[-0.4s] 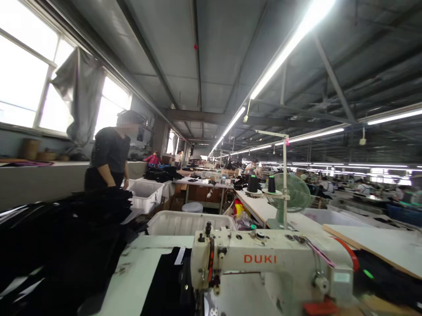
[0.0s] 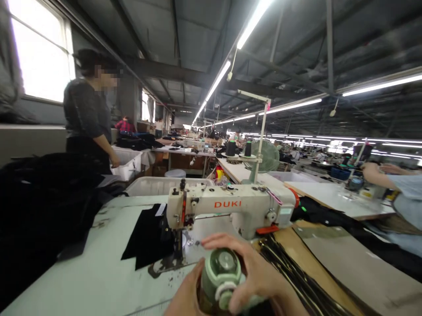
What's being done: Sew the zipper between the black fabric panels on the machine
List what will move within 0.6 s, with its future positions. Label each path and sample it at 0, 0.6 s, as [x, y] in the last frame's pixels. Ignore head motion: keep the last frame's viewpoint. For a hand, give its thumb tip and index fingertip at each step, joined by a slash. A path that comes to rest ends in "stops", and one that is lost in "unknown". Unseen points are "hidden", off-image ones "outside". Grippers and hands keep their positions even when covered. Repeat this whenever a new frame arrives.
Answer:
bottle with green lid: [221, 281] [242, 284]
left hand: [230, 315]/[225, 271] outside/[245, 276]
right hand: outside/[207, 254] [235, 315]/[228, 252]

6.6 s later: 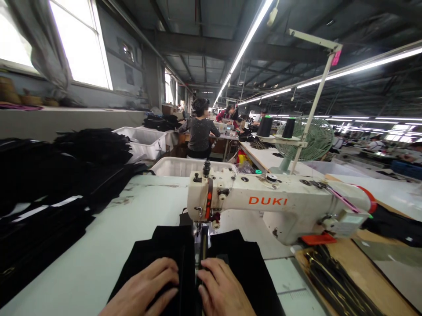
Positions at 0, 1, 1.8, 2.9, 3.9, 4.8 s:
black fabric panel with gold zipper: [239, 274] [242, 283] [234, 261] [231, 252] [230, 256] [239, 265]
plain black fabric panel: hidden [158, 292] [164, 262] [165, 254] [152, 255] [135, 278]
right hand: [201, 282]/[197, 272] [205, 286]/[198, 264] [202, 262]/[197, 244] [201, 257]/[199, 248] [203, 260]/[199, 250] [194, 286]/[187, 267]

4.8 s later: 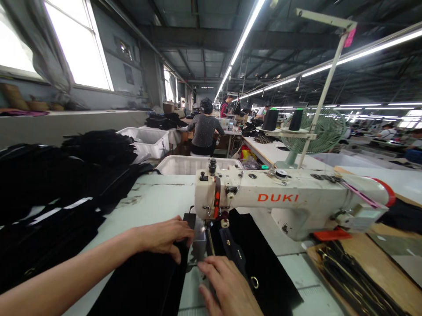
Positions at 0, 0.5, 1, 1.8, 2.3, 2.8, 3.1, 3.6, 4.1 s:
black fabric panel with gold zipper: [251, 263] [259, 280] [259, 280] [259, 280] [256, 267] [253, 258] [246, 259] [241, 256] [239, 253]
plain black fabric panel: [148, 276] [148, 305] outside outside [176, 282] [175, 271] [173, 268] [172, 262] [173, 261]
left hand: [189, 267]/[185, 250] [164, 258]/[158, 264] [143, 303]/outside [155, 295]/[156, 290] [196, 236]/[201, 224] [212, 264]/[211, 242] [208, 280]/[213, 246] [207, 286]/[213, 247] [207, 283]/[212, 246]
right hand: [206, 284]/[198, 266] [183, 286]/[180, 262] [203, 300]/[189, 312] outside/[190, 313] unknown

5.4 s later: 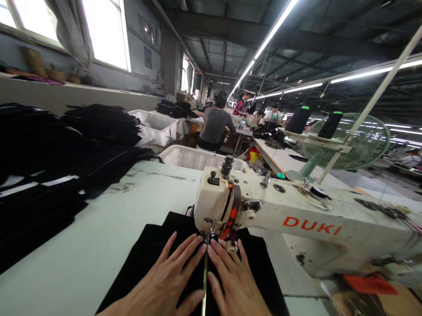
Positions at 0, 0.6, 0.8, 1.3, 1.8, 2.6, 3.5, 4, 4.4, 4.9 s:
black fabric panel with gold zipper: [244, 276] outside outside outside outside outside outside [247, 303] [246, 287] [245, 270]
plain black fabric panel: [158, 268] outside outside outside outside outside outside [150, 289] [157, 268] [163, 248]
left hand: [196, 291]/[210, 249] outside outside outside outside outside outside unknown
right hand: [215, 271]/[205, 250] outside outside outside outside outside outside outside unknown

